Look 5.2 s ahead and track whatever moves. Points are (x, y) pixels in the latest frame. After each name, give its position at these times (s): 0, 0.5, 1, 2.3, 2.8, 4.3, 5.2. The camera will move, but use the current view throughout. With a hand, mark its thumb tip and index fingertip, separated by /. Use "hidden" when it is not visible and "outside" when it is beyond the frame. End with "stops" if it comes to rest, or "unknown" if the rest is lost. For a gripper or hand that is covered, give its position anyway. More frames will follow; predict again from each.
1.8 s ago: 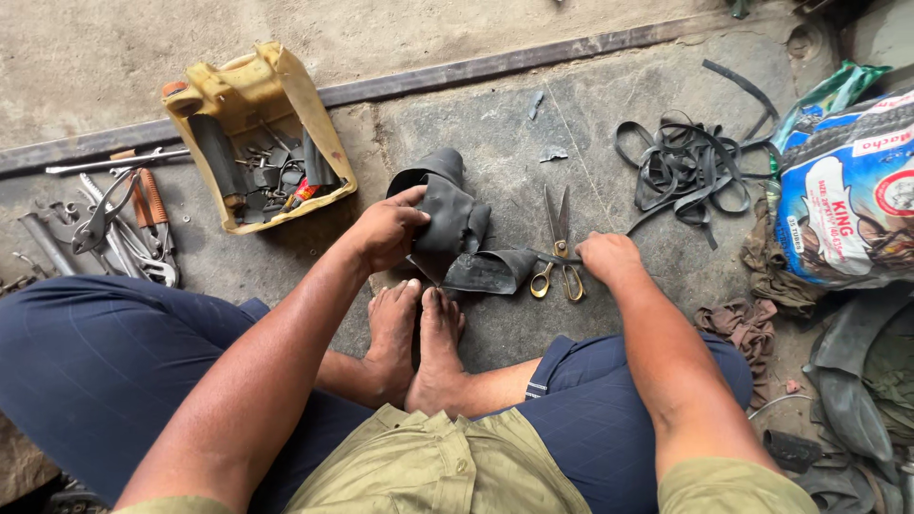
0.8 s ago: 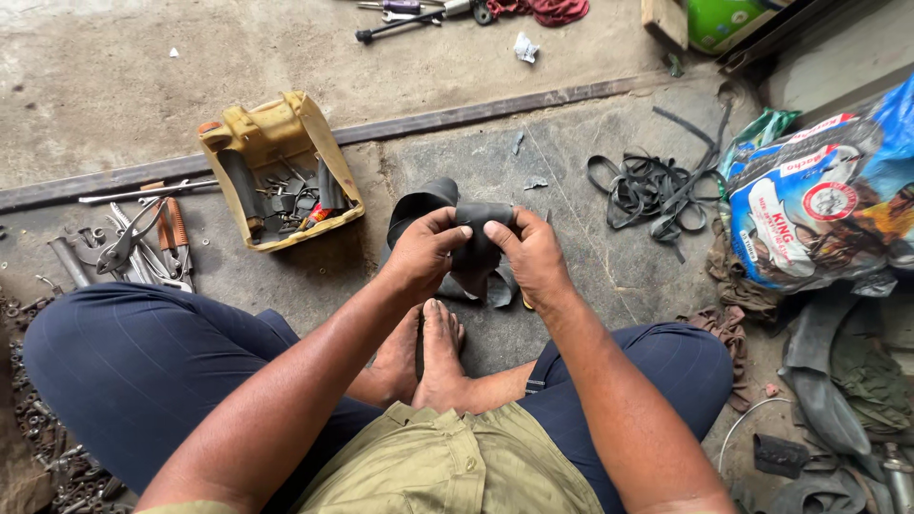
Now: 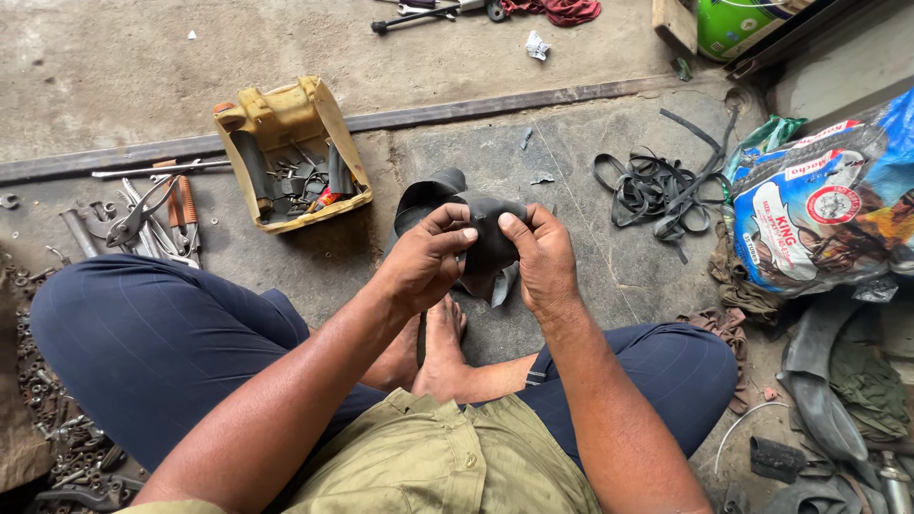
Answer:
wide black rubber inner tube piece: (483, 228) (492, 221) (505, 224) (481, 222) (495, 242) (520, 236) (460, 231)
left hand: (471, 230)/(472, 218) (478, 253)/(486, 210) (481, 266)/(495, 220) (472, 245)/(475, 207) (500, 271)/(502, 273) (511, 300)/(511, 303) (446, 209)/(453, 187)
right hand: (507, 218)/(505, 223) (511, 218)/(505, 197) (533, 208)/(536, 183) (489, 237)/(491, 211) (540, 200)/(514, 200) (557, 192)/(541, 191) (460, 326)/(453, 303)

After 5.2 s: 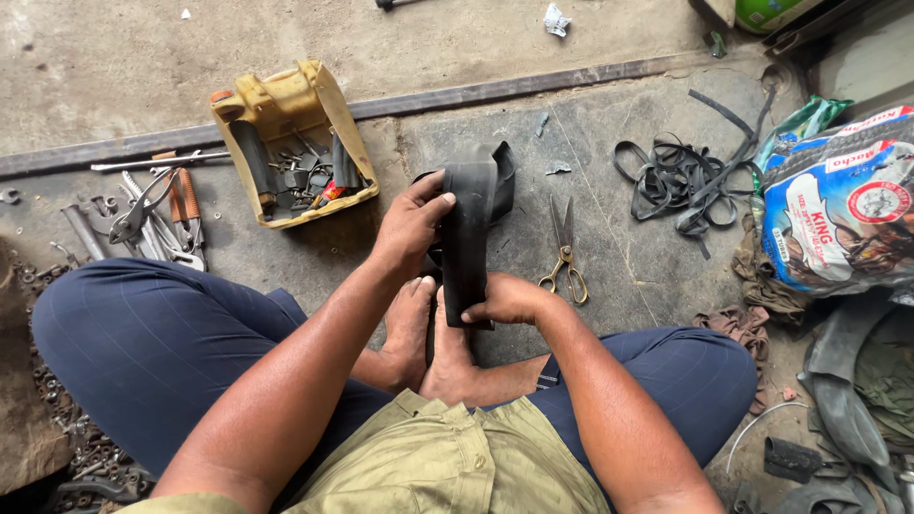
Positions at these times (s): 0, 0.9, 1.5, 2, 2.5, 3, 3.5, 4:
wide black rubber inner tube piece: (467, 221) (477, 218) (474, 190) (473, 190) (474, 189) (474, 190) (469, 191) (446, 193)
left hand: (452, 199)/(459, 174) (477, 219)/(477, 213) (483, 240)/(487, 230) (482, 236)/(480, 232) (485, 234)/(486, 226) (483, 238)/(484, 231) (482, 242)/(484, 232) (480, 253)/(485, 240)
right hand: (466, 319)/(459, 295) (523, 211)/(524, 203) (492, 223)/(493, 217) (491, 228)/(491, 216) (496, 224)/(496, 216) (493, 230)/(497, 225) stops

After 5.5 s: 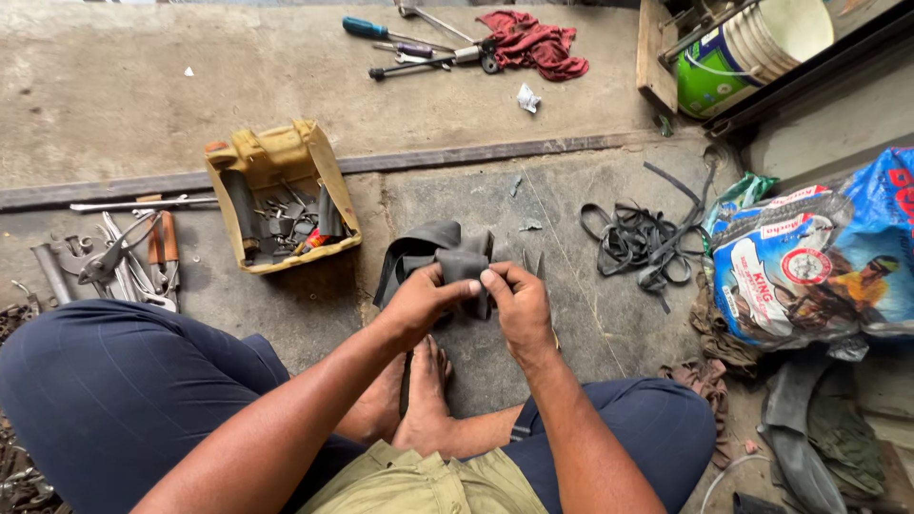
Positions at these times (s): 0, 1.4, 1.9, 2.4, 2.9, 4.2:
wide black rubber inner tube piece: (457, 267) (440, 260) (442, 260) (447, 251) (447, 254) (454, 254)
left hand: (477, 285)/(478, 281) (468, 297)/(458, 295) (467, 299)/(460, 293) stops
right hand: (485, 272)/(479, 272) (477, 288)/(480, 278) (475, 292)/(475, 282) (477, 283)/(478, 278) (479, 287)/(479, 277) (481, 280)/(482, 275)

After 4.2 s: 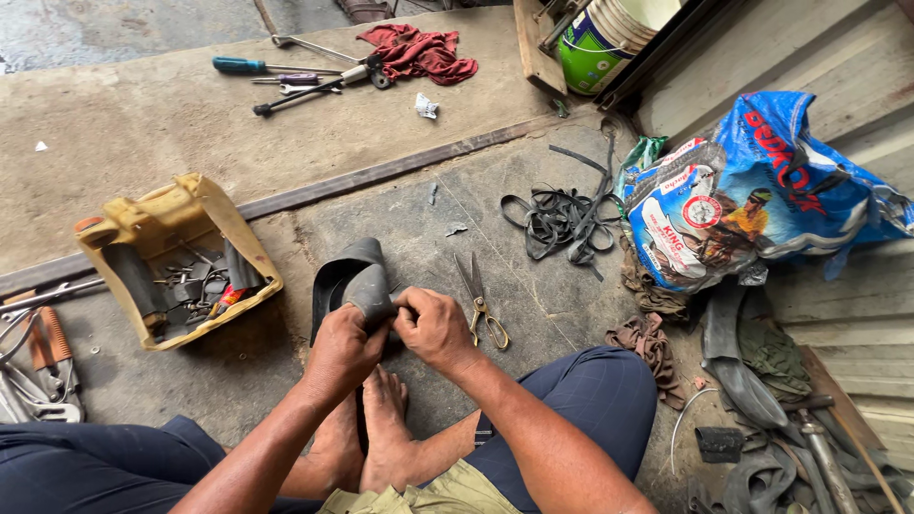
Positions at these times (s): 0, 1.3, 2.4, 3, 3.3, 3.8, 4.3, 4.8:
wide black rubber inner tube piece: (366, 288) (370, 289) (365, 301) (352, 298) (353, 293) (372, 293) (418, 316) (424, 317)
left hand: (388, 323)/(383, 319) (388, 316)/(380, 313) (400, 327)/(395, 328) (385, 321)/(383, 317) (385, 325)/(384, 320) (363, 288)/(367, 270) (408, 349)/(412, 340) (376, 355)/(380, 351)
right hand: (400, 307)/(400, 302) (412, 303)/(417, 299) (408, 308)/(404, 296) (390, 315)/(389, 303) (391, 313)/(392, 308) (438, 265)/(434, 291) (454, 266)/(464, 240) (526, 232)/(534, 228)

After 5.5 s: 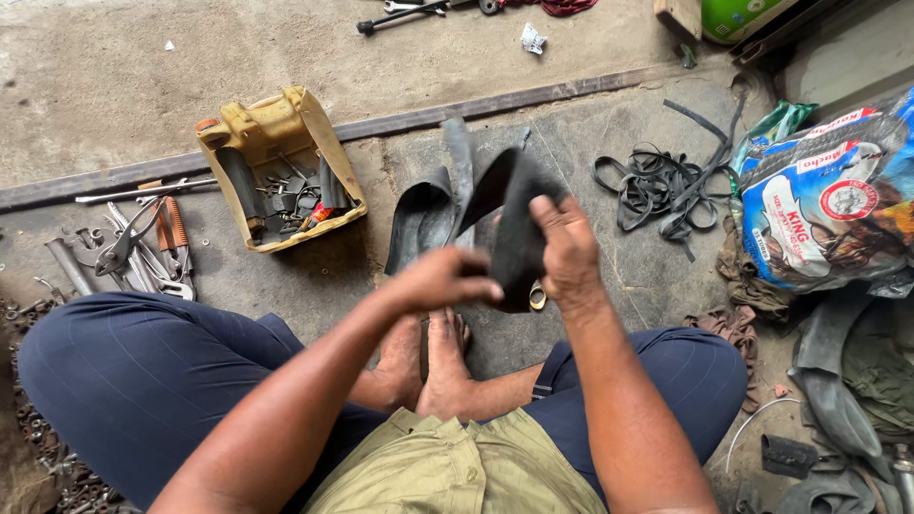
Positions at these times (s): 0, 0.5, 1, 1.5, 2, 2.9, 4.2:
wide black rubber inner tube piece: (507, 221) (458, 233) (513, 239) (503, 231) (475, 225) (479, 217) (405, 174)
left hand: (496, 297)/(495, 285) (436, 194)/(454, 190) (494, 278)/(507, 268) (493, 270)/(500, 271) (433, 207)/(450, 219) (460, 244)/(471, 210) (375, 166)/(367, 140)
right hand: (537, 202)/(526, 189) (459, 260)/(455, 254) (587, 196)/(556, 195) (525, 202)/(522, 192) (480, 242)/(473, 230) (485, 236)/(480, 220) (550, 256)/(574, 243)

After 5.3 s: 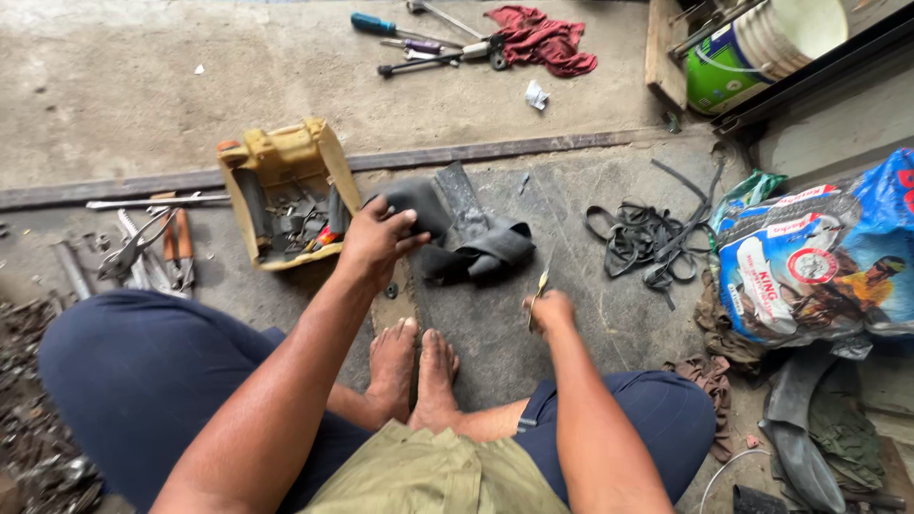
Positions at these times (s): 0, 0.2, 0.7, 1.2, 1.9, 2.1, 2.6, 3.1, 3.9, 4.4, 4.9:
wide black rubber inner tube piece: (440, 228) (440, 225) (437, 240) (444, 235) (446, 231) (445, 231) (446, 234) (449, 234) (453, 240) stops
brass-handled scissors: (540, 290) (555, 284) (420, 369) (405, 322) (382, 301) (384, 299) (398, 298) (424, 300) stops
left hand: (413, 212)/(411, 206) (408, 209)/(407, 194) (416, 239)/(416, 213) (425, 244)/(430, 221) (424, 245)/(431, 219) (425, 245)/(433, 219) (425, 245)/(431, 224) (425, 242)/(432, 220) (429, 246)/(438, 227) (433, 257)/(440, 232) (437, 264)/(444, 235)
right hand: (524, 302)/(536, 307) (527, 277)/(535, 263) (438, 376)/(447, 353) (420, 350)/(437, 334) (421, 347)/(435, 329) (421, 348)/(436, 327) (424, 346)/(439, 333) stops

